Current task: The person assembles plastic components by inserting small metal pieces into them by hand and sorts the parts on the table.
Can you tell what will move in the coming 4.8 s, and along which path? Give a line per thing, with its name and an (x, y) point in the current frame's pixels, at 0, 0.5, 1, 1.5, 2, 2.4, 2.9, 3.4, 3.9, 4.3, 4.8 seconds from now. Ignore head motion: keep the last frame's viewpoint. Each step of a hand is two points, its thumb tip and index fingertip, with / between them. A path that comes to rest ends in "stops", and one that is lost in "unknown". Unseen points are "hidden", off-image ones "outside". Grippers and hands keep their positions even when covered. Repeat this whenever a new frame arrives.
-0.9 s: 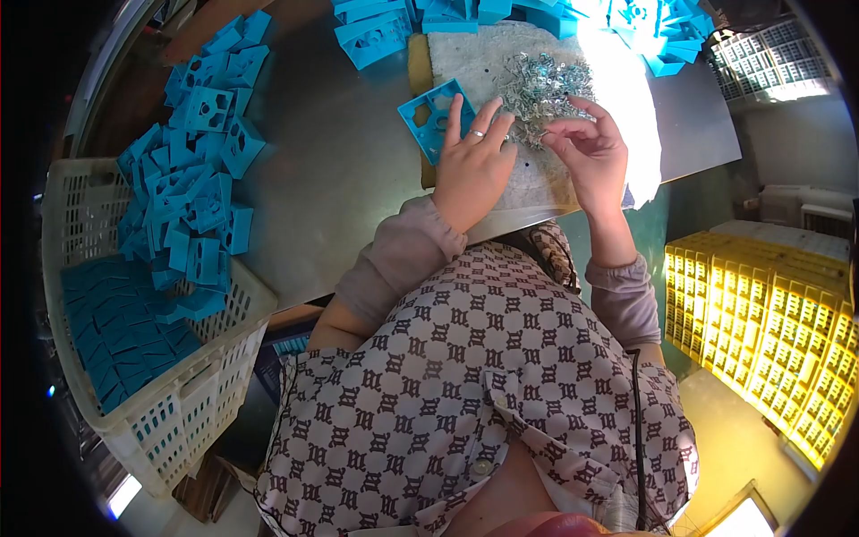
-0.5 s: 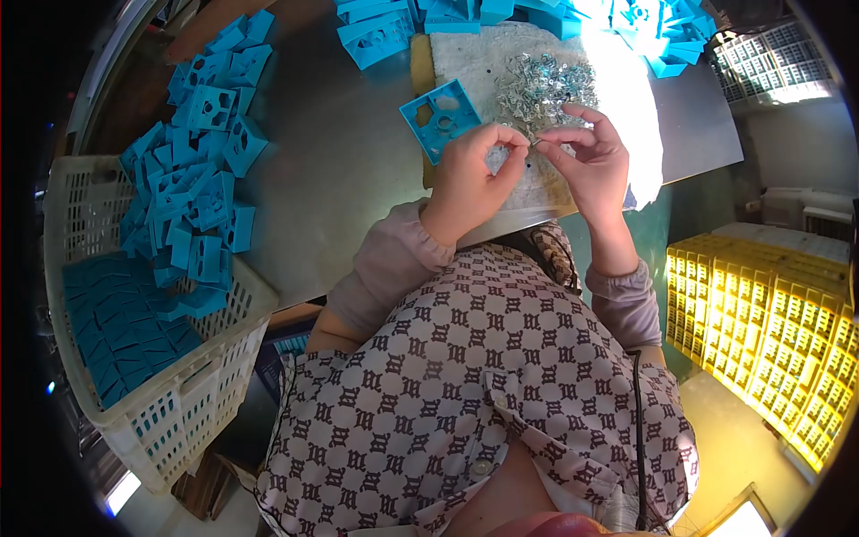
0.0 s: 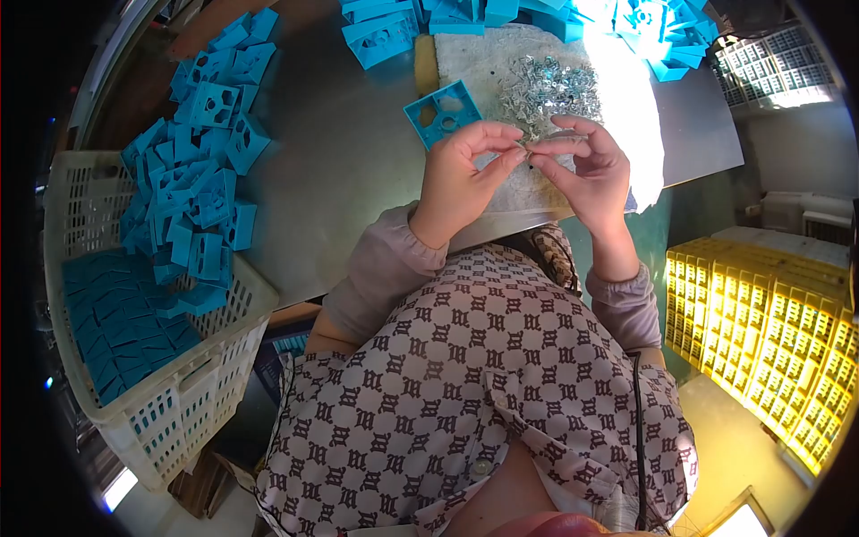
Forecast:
blue plastic housing: (443, 114) (463, 125) (476, 139) (471, 127) (624, 59) hidden hidden hidden hidden hidden hidden
small metal piece: (526, 149) (498, 147) (504, 162) (507, 154) hidden hidden hidden hidden hidden hidden hidden
left hand: (523, 158)/(519, 134) (477, 163)/(438, 87) (489, 171)/(463, 88) (492, 171)/(439, 82) (480, 159)/(430, 91) (456, 409)/(518, 405) (437, 420)/(454, 426) (360, 439)/(374, 395) (348, 454)/(358, 419) (346, 460)/(355, 422) (345, 439)/(350, 394)
right hand: (534, 159)/(552, 119) (508, 149)/(518, 115) (509, 159)/(513, 135) (520, 166)/(521, 153) (633, 92)/(634, 82) (577, 172)/(577, 143) (677, 468)/(678, 459) (711, 523)/(729, 515) (711, 426)/(725, 406) (705, 413)/(716, 392) (748, 423)/(762, 400)

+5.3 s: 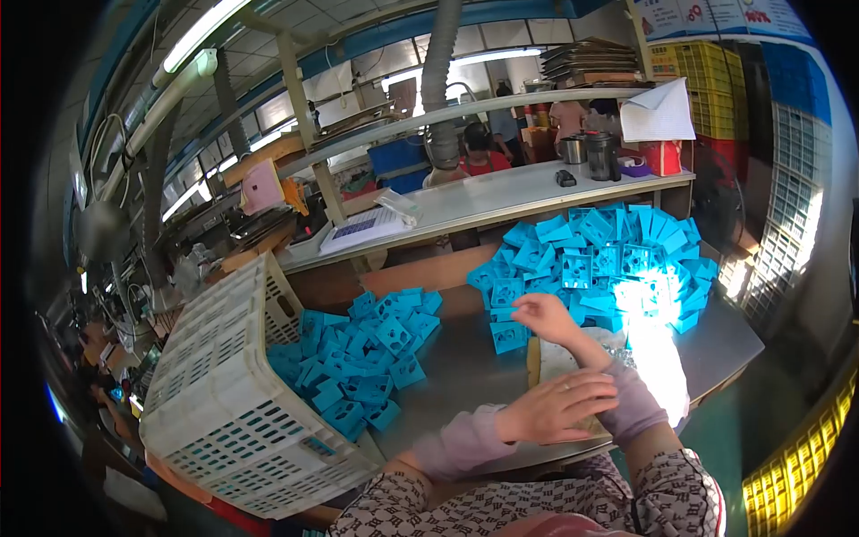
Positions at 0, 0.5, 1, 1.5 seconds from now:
blue plastic housing: (407, 372) (407, 372) (443, 370) (490, 366)
left hand: (591, 431)/(614, 400) (627, 415)/(651, 398) (421, 371)/(413, 357) (489, 364)/(486, 356)
right hand: (515, 314)/(514, 306) (511, 301)/(514, 295) (575, 367)/(574, 364) (604, 372)/(603, 373)

